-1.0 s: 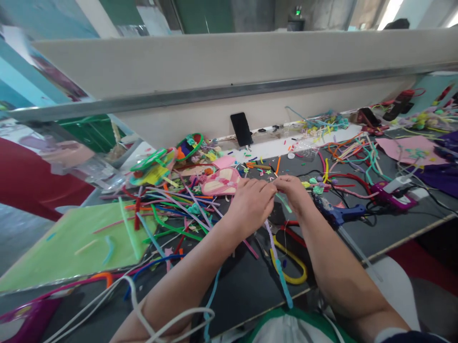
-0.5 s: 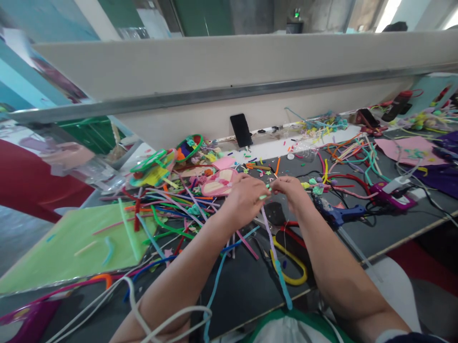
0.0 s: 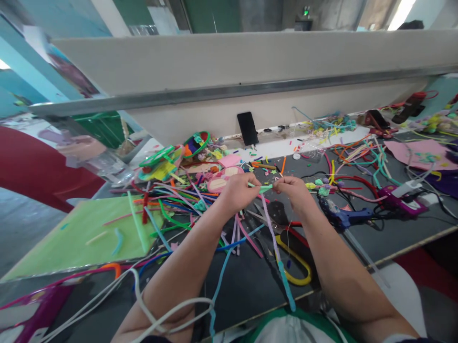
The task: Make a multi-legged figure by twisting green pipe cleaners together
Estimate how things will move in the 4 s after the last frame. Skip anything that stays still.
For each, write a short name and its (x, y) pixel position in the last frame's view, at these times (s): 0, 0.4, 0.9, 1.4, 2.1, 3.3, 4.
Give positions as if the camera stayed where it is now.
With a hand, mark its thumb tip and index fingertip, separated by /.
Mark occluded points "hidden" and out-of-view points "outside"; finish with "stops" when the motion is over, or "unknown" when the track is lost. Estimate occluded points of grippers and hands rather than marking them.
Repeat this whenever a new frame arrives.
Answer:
right hand: (275, 185)/(274, 189) (273, 185)/(273, 190) (272, 186)/(274, 191) (273, 185)/(276, 190) (274, 186)/(275, 191) (262, 192)/(264, 190) (261, 191)/(263, 193)

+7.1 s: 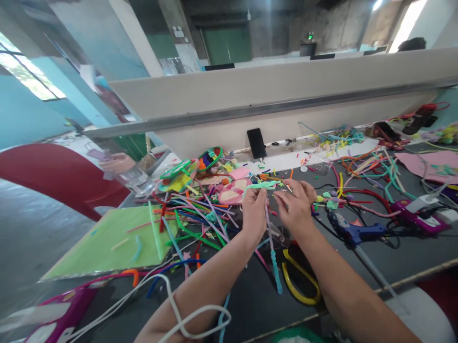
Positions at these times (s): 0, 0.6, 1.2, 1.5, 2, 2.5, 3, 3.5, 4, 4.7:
green, lilac and teal pipe cleaner figure: (269, 223) (272, 226) (270, 226) (272, 228) (272, 228) (274, 223) (272, 226) (266, 230) (270, 234) (268, 223)
left hand: (267, 187)/(265, 194) (277, 195)/(274, 200) (276, 193)/(273, 197) (282, 198)/(279, 199) (283, 197)/(280, 200) (277, 201)/(276, 196) (282, 204)/(281, 210) (278, 206)/(279, 209) unknown
right hand: (280, 198)/(275, 195) (283, 198)/(282, 203) (284, 194)/(284, 194) (284, 193)/(283, 194) (286, 193)/(286, 202) (292, 188)/(291, 196) (285, 193)/(286, 201) stops

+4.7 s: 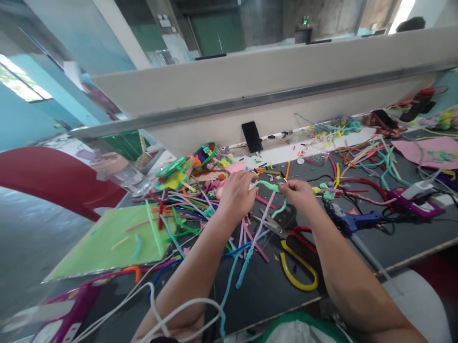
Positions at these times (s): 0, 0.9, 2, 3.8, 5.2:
green, lilac and teal pipe cleaner figure: (264, 215) (258, 218) (264, 217) (265, 222) (258, 233)
right hand: (281, 186)/(284, 194) (280, 185)/(282, 195) (280, 185)/(282, 193) (277, 190)/(270, 195) (270, 203)/(274, 209)

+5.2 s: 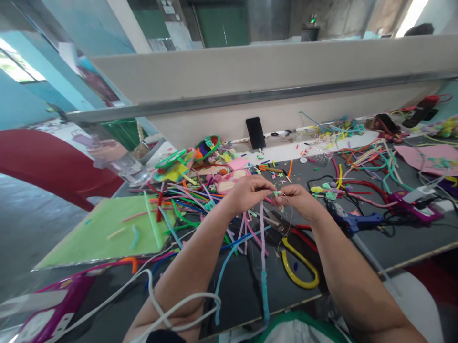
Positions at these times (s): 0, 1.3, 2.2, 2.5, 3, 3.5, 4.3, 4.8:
green, lilac and teal pipe cleaner figure: (263, 230) (255, 229) (257, 229) (258, 232) (267, 228) (272, 233) (278, 236) (279, 237)
left hand: (272, 192)/(276, 192) (264, 194)/(267, 197) (265, 194)/(267, 197) (268, 196)/(271, 198) (261, 195)/(264, 195) (271, 198)/(272, 201) (273, 194)/(271, 198) (270, 204)/(269, 205)
right hand: (276, 200)/(279, 207) (272, 192)/(277, 198) (272, 193)/(272, 196) (273, 192)/(278, 201) (279, 190)/(281, 198) (276, 203)/(273, 201) (278, 205)/(273, 205) (276, 205)/(274, 208)

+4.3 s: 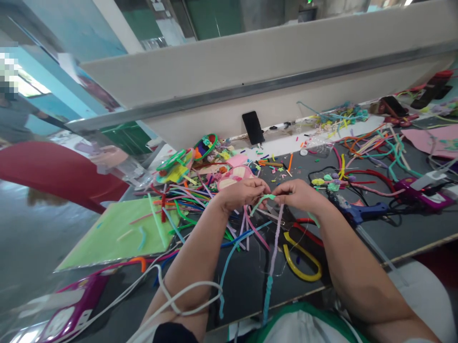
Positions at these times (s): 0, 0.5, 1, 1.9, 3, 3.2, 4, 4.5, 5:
left hand: (270, 189)/(269, 194) (267, 200)/(267, 200) (265, 200)/(260, 206) (259, 184)/(259, 190) (269, 205)/(264, 208) (266, 203)/(262, 205) (273, 203)/(271, 206) (271, 198)/(270, 202) (272, 196)/(271, 200)

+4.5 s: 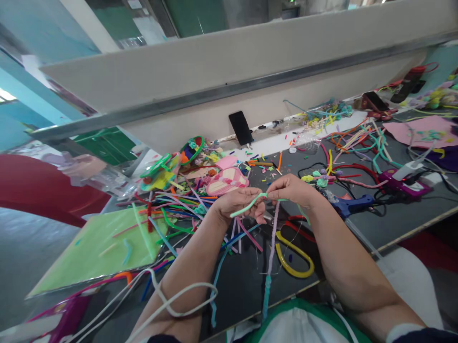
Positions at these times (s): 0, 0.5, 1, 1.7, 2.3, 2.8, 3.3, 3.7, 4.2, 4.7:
green, lilac and teal pipe cleaner figure: (275, 228) (274, 228) (276, 228) (267, 213) (254, 197) (254, 201) (248, 199) (247, 192) (247, 193) (252, 172)
left hand: (258, 198)/(258, 203) (259, 196)/(260, 201) (261, 199)/(260, 203) (245, 185)/(252, 184) (264, 177)/(259, 188) (262, 179)/(259, 188) (254, 174)/(251, 185) (249, 169)/(246, 180) (248, 168)/(247, 179) (244, 166)/(243, 158)
right hand: (268, 197)/(265, 198) (267, 197)/(266, 199) (268, 198)/(267, 201) (271, 184)/(271, 187) (291, 156)/(281, 163) (278, 167)/(276, 171) (273, 170)/(271, 170) (281, 166)/(275, 167) (267, 173)/(264, 175) (263, 175)/(258, 176)

